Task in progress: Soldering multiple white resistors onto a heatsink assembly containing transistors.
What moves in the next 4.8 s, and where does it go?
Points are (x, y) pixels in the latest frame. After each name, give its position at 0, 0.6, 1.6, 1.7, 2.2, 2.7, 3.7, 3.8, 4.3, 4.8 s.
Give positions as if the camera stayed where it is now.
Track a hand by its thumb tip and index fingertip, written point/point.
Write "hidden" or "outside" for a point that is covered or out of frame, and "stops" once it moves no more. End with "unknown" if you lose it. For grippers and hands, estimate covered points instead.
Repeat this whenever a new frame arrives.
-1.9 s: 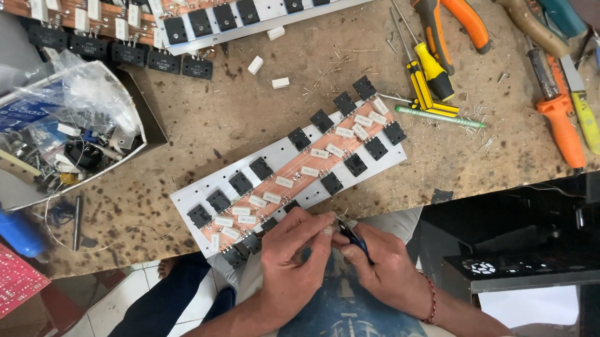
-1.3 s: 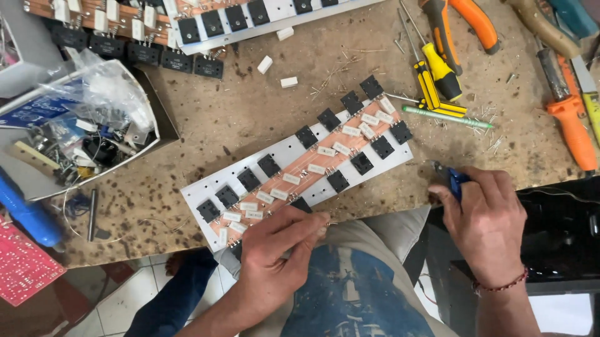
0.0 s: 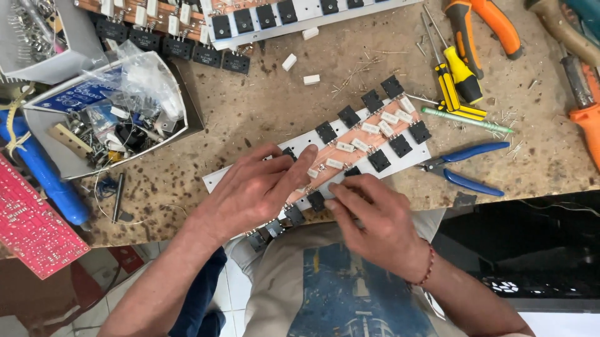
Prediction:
left hand: (292, 168)/(311, 151) (302, 176)/(307, 146) (303, 168)/(302, 149) (303, 168)/(302, 149) (287, 161)/(297, 141) (267, 174)/(262, 148) (271, 163)/(276, 152) (268, 164)/(276, 153) (266, 169)/(275, 151) (266, 172)/(280, 148)
right hand: (330, 200)/(334, 188) (314, 183)/(315, 189) (340, 196)/(337, 188) (338, 197)/(335, 189) (334, 192)/(330, 183) (304, 175)/(303, 173) (304, 174)/(302, 178) (302, 174)/(300, 180) (293, 173)/(287, 175) (299, 176)/(292, 178)

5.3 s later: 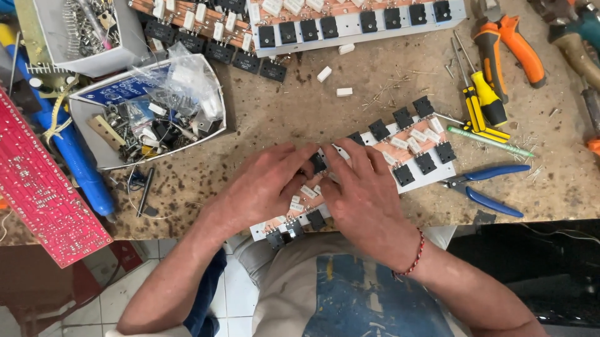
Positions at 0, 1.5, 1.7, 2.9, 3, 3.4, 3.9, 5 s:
left hand: (302, 176)/(319, 155) (334, 192)/(351, 188) (327, 186)/(350, 188) (327, 183)/(335, 157) (326, 181)/(333, 156) (322, 177)/(335, 161) (327, 177)/(340, 161) (327, 190)/(342, 188)
right hand: (328, 176)/(327, 181) (364, 199)/(361, 196) (359, 198)/(362, 193) (367, 201)/(365, 195) (360, 197)/(355, 192) (359, 199)/(352, 194) (352, 202)/(350, 193) (350, 202)/(343, 192)

